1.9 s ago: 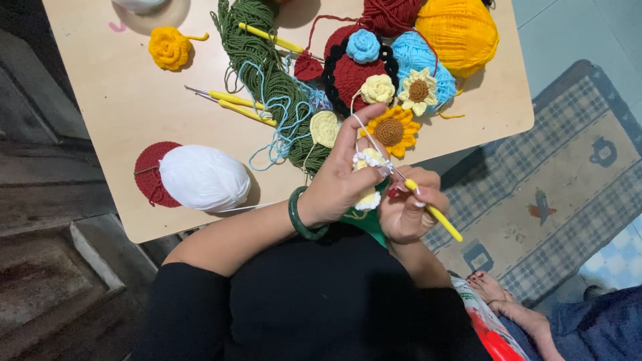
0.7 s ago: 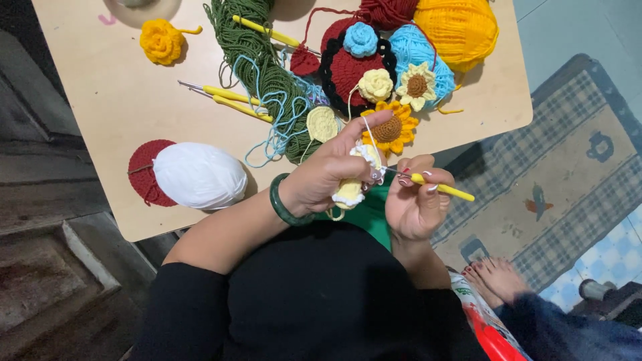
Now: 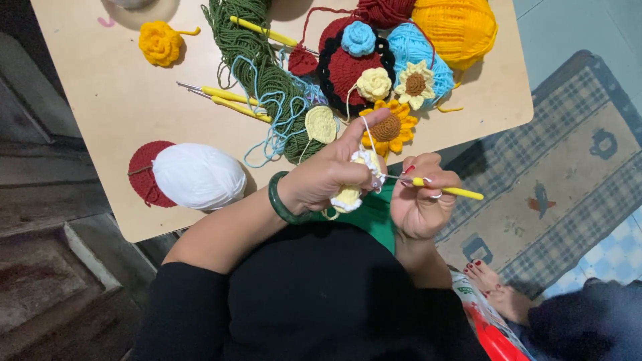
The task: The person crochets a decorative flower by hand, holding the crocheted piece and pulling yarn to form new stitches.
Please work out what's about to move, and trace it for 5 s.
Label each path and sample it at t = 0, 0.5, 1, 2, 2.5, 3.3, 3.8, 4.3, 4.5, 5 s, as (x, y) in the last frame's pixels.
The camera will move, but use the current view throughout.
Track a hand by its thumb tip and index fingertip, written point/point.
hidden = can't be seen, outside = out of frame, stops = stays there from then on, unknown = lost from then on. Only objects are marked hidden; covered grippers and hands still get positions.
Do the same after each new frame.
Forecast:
yellow-handled crochet hook: (435, 187) (438, 197) (442, 193) (432, 176) (426, 206) (425, 170) (407, 163) (409, 156) (415, 155) (409, 160)
pale yellow crocheted flower with white edging: (357, 180) (353, 179) (352, 179) (368, 178) (372, 183) (368, 180) (362, 173) (362, 161) (366, 157) (364, 155)
left hand: (371, 184)/(386, 114) (363, 182)/(386, 116) (360, 183)/(394, 124) (387, 182)/(399, 112) (388, 177)/(393, 111) (380, 177)/(375, 96) (375, 168)/(358, 91) (374, 174)/(357, 90) (374, 173)/(355, 94) (377, 176)/(362, 95)
right hand: (434, 189)/(424, 185) (431, 197)/(419, 193) (435, 192)/(419, 190) (426, 175)/(422, 170) (413, 198)/(414, 192) (419, 173)/(403, 171) (385, 162)/(383, 156) (386, 146)/(385, 139) (392, 144)/(390, 137) (382, 145)/(384, 132)

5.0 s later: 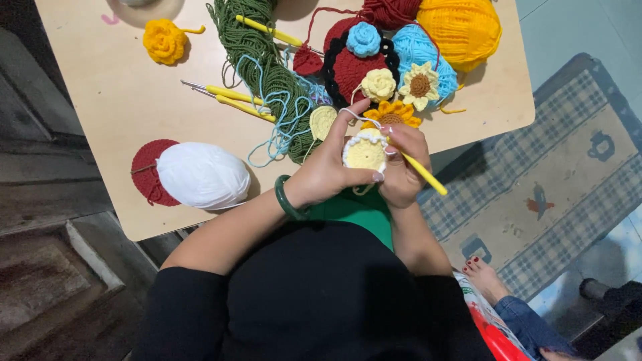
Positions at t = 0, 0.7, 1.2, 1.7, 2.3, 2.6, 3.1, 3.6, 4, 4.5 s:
yellow-handled crochet hook: (411, 160) (423, 132) (402, 142) (437, 136) (437, 165) (437, 157) (420, 177) (408, 209) (398, 207) (425, 197)
pale yellow crocheted flower with white edging: (366, 155) (372, 140) (357, 143) (384, 156) (386, 198) (385, 190) (365, 177) (353, 194) (363, 193) (357, 191)
left hand: (380, 176)/(365, 95) (365, 150)/(348, 89) (364, 163)/(347, 98) (331, 171)/(330, 145) (356, 189)/(361, 156) (340, 165)/(357, 171) (374, 173)/(380, 130) (371, 186)/(378, 141) (386, 182)/(389, 131) (376, 182)/(382, 126)
right hand: (385, 145)/(387, 132) (400, 124)/(405, 106) (381, 131)/(391, 110) (409, 135)/(407, 113) (416, 178)/(412, 162) (416, 168)/(413, 151) (403, 180)/(398, 168) (382, 194)/(382, 190) (378, 192)/(383, 192) (412, 193)/(409, 191)

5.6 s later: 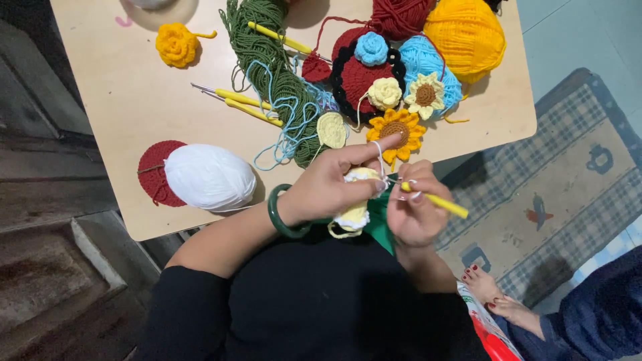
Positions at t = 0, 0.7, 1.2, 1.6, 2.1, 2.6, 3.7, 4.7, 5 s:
yellow-handled crochet hook: (428, 197) (433, 202) (435, 197) (415, 211) (436, 196) (439, 171) (383, 61) (376, 47) (378, 50)
pale yellow crocheted flower with white edging: (357, 199) (360, 199) (349, 205) (376, 205) (353, 202) (370, 200) (358, 161) (356, 138) (353, 135)
left hand: (378, 188)/(394, 139) (380, 187)/(394, 137) (371, 191)/(397, 146) (392, 192)/(398, 170) (372, 186)/(394, 133) (378, 186)/(397, 150) (348, 122)/(361, 120) (341, 105)/(355, 104) (340, 106)/(354, 104)
right hand: (413, 197)/(409, 189) (426, 201)/(424, 199) (430, 198)/(426, 196) (397, 194)/(401, 201) (431, 199)/(427, 196) (432, 171)/(424, 165) (364, 152)/(369, 138) (362, 128)/(379, 112) (366, 133)/(383, 106)

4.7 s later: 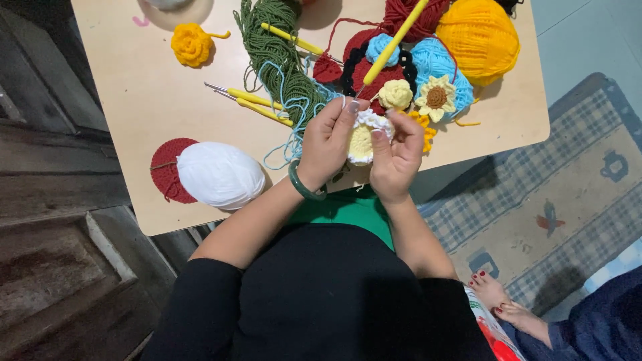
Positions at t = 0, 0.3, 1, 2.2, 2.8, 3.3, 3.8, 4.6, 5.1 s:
yellow-handled crochet hook: (391, 47) (393, 50) (406, 73) (422, 91) (415, 83) (384, 50) (387, 48) (393, 53) (389, 49)
pale yellow crocheted flower with white edging: (368, 138) (365, 135) (368, 142) (367, 154) (368, 153) (362, 128) (363, 127) (366, 135) (368, 133)
left hand: (353, 105)/(368, 104) (353, 106)/(367, 104) (360, 112)/(371, 108) (365, 125)/(376, 120) (360, 119)/(373, 115) (344, 100)/(355, 91) (345, 98)/(356, 90) (351, 101)/(365, 92) (349, 96)/(363, 91)
right hand: (374, 128)/(392, 112) (379, 133)/(396, 107) (393, 122)/(414, 101) (379, 144)/(378, 146) (395, 139)/(404, 134) (364, 141)/(385, 119) (364, 148)/(375, 109) (385, 112)/(376, 125) (406, 116)/(391, 126)

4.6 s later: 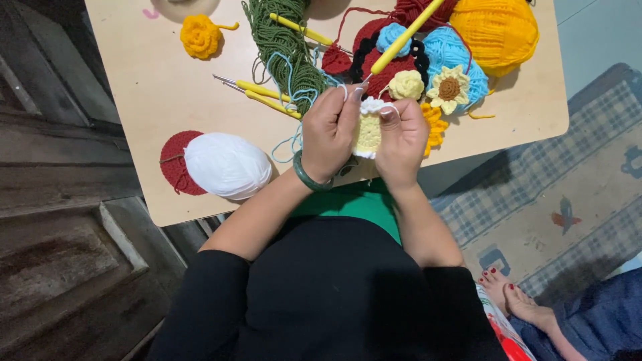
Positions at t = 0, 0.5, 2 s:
yellow-handled crochet hook: (398, 44) (394, 39) (341, 51)
pale yellow crocheted flower with white edging: (371, 128) (373, 127) (348, 133)
left hand: (355, 94)/(369, 85) (353, 89)/(367, 84) (316, 116)/(332, 107)
right hand: (390, 106)/(382, 119) (413, 108)/(398, 120) (369, 145)/(370, 135)

